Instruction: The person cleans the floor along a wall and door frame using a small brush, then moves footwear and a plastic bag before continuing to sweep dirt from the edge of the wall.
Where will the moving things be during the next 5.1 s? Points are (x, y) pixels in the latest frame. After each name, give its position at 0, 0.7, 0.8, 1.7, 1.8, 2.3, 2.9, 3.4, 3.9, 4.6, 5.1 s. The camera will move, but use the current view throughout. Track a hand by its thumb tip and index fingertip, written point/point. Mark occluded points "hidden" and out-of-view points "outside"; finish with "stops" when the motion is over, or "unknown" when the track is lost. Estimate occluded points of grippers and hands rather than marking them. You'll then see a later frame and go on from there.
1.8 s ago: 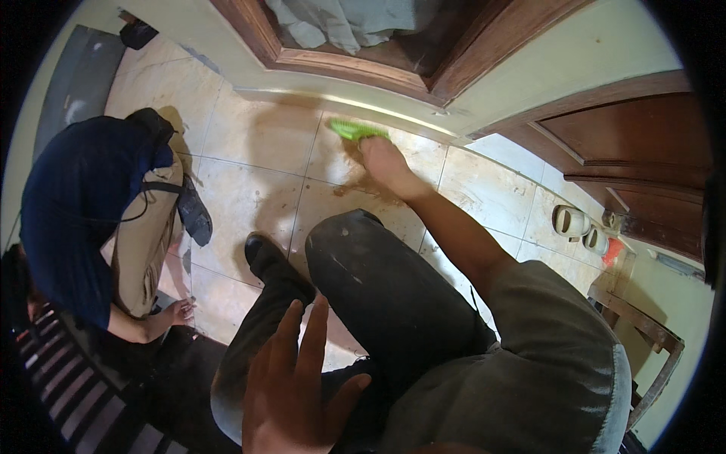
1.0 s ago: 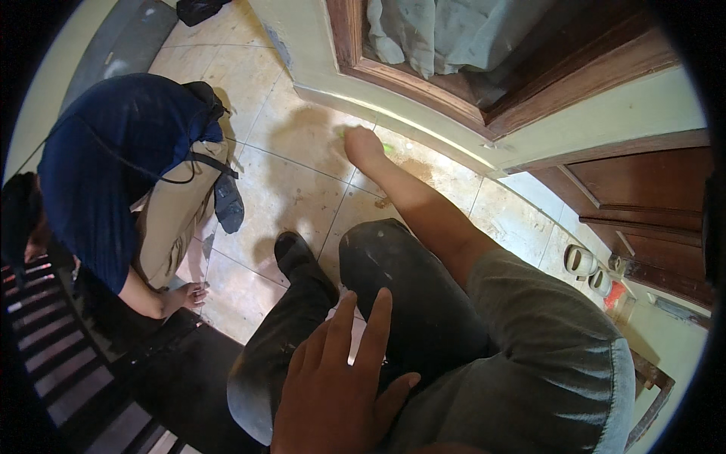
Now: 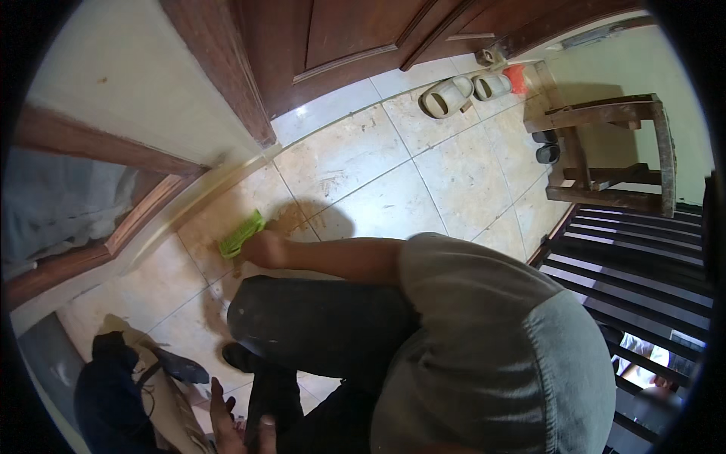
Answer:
green hand brush: (242, 235) (281, 177) (284, 179) (618, 182) (602, 164) (552, 187) (547, 204) (551, 196) (551, 209) (555, 193) (555, 193)
beige slide sandal: (446, 98) (446, 98) (446, 98) (446, 98) (446, 98) (456, 104) (501, 114) (505, 129) (558, 167) (563, 148) (563, 148)
beige slide sandal: (491, 86) (491, 86) (491, 86) (491, 86) (491, 86) (491, 86) (491, 86) (505, 101) (549, 145) (563, 120) (563, 120)
red plastic bag: (515, 78) (515, 78) (515, 78) (515, 78) (515, 78) (515, 78) (515, 78) (515, 78) (515, 78) (515, 78) (497, 110)
left hand: (258, 419)/(210, 391) (233, 305)/(233, 298) (227, 301)/(229, 298) (502, 122)/(489, 110) (477, 106)/(469, 90) (459, 116)/(456, 112) (498, 111)/(495, 109) (500, 135)/(496, 127) (551, 171)/(547, 169) (508, 94)/(519, 82) (492, 123)/(485, 110)
right hand: (250, 253)/(247, 249) (303, 200)/(299, 194) (306, 205)/(301, 199) (633, 205)/(629, 205) (618, 185)/(615, 185) (572, 200)/(566, 206) (566, 214)/(559, 220) (569, 207)/(562, 211) (563, 212)/(558, 222) (573, 202)/(568, 208) (573, 200)/(569, 208)

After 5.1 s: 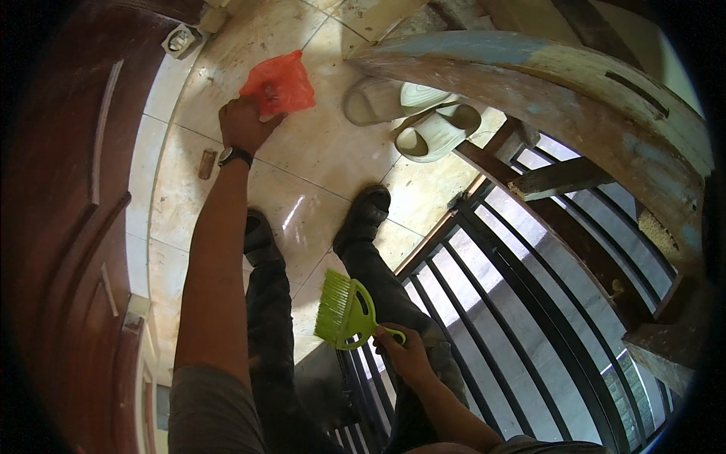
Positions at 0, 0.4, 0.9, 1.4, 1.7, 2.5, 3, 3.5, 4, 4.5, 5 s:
green hand brush: (346, 312) (345, 311) (333, 353) (403, 353) (408, 369) outside outside hidden hidden hidden hidden
left hand: (274, 125)/(256, 102) (271, 102)/(265, 82) unknown
right hand: (375, 331)/(368, 333) (374, 333)/(368, 335) (348, 356)/(347, 354) (413, 353)/(407, 343) (419, 377)/(412, 369) outside outside unknown

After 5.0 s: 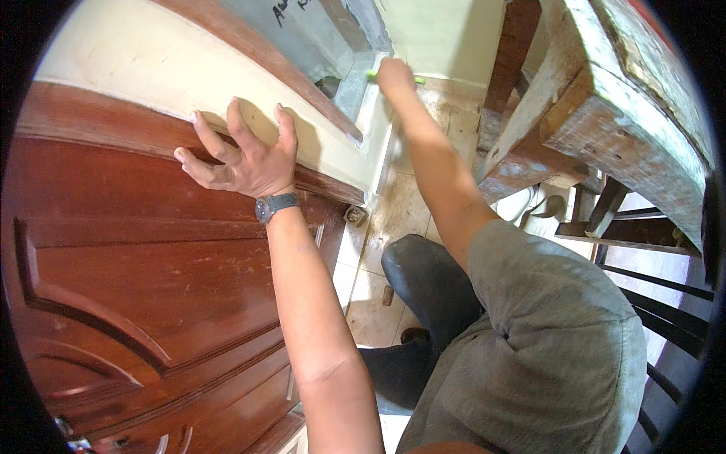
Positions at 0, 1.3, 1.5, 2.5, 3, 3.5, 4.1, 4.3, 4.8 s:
green hand brush: (375, 76) (364, 118) (371, 121) (452, 102) (412, 102) (410, 88) (417, 85) (430, 99) (394, 171)
left hand: (270, 111)/(231, 107) (267, 111)/(229, 109) (266, 112)/(228, 109) (270, 109)/(233, 108) (268, 114)/(233, 110) (264, 121)/(229, 115) (263, 118)/(232, 109) (256, 119)/(226, 110) (257, 126)/(224, 119)
right hand: (377, 78)/(378, 77) (382, 111)/(381, 109) (384, 112)/(384, 112) (440, 102)/(439, 108) (422, 105)/(423, 102) (417, 93)/(419, 91) (421, 91)/(421, 88) (410, 115)/(411, 116) (403, 177)/(406, 178)

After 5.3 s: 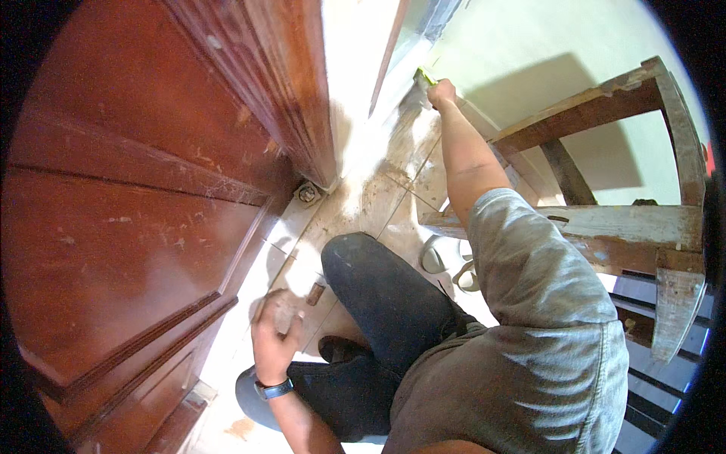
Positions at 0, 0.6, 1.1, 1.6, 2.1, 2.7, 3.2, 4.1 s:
green hand brush: (425, 79) (390, 145) (372, 175) (378, 167) (417, 108) (455, 71) (441, 80) (439, 90)
left hand: (292, 313)/(281, 290) (302, 286)/(285, 265) (303, 289)/(284, 268) (305, 289)/(285, 269) (305, 297)/(284, 279) (295, 289)/(277, 272) (286, 297)/(264, 279) (299, 305)/(273, 282)
right hand: (429, 90)/(433, 93) (397, 155)/(396, 147) (386, 181)/(384, 175) (390, 165)/(390, 161) (419, 123)/(424, 123) (453, 81)/(457, 84) (447, 74)/(451, 76) (443, 88)/(447, 89)

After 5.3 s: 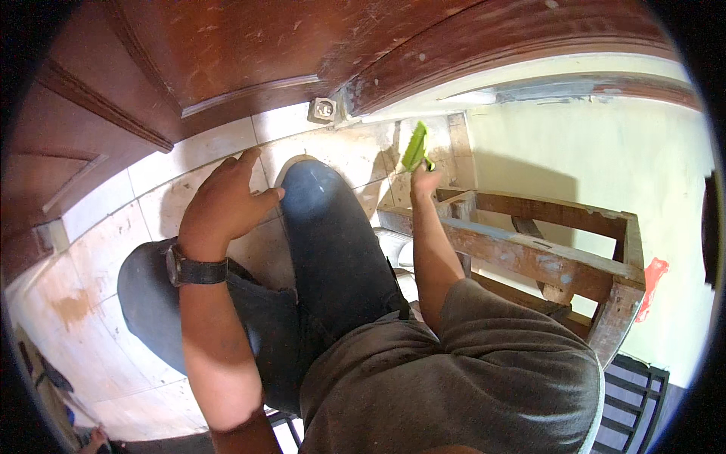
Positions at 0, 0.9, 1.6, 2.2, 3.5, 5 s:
green hand brush: (416, 148) (462, 133) (395, 139) (431, 145) (386, 139) (323, 151)
left hand: (275, 192)/(252, 148) (270, 189)/(246, 148) (284, 183)/(261, 149) (281, 186)/(259, 151) (290, 202)/(271, 162) (361, 404)/(320, 362)
right hand: (421, 158)/(425, 161) (465, 135)/(467, 139) (399, 152)/(402, 150) (425, 158)/(426, 159) (380, 154)/(389, 154) (330, 164)/(331, 160)

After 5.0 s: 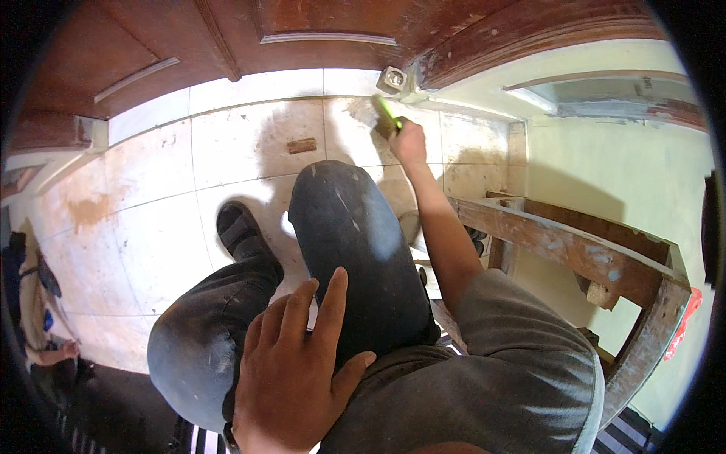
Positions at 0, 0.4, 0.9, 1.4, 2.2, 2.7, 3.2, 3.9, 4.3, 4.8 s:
green hand brush: (387, 115) (367, 123) (455, 145) (423, 125) (482, 124) (398, 127) (381, 122) (382, 154) (372, 166) (372, 166)
small square ashtray: (392, 79) (392, 79) (392, 79) (392, 79) (392, 79) (392, 79) (392, 79) (392, 79) (392, 79) (398, 99)
left hand: (368, 356)/(336, 276) (347, 361)/(310, 276) (338, 354)/(299, 284) (333, 339)/(304, 268) (342, 343)/(305, 270) (339, 358)/(305, 282) (347, 379)/(316, 300) (338, 369)/(304, 291) (352, 376)/(321, 301) (361, 375)/(321, 300)
right hand: (392, 128)/(392, 126) (354, 146)/(351, 141) (436, 147)/(436, 150) (419, 138)/(424, 138) (465, 122)/(470, 129) (377, 141)/(379, 137) (370, 136)/(372, 131) (397, 156)/(397, 160) (382, 105)/(398, 91) (390, 103)/(406, 99)

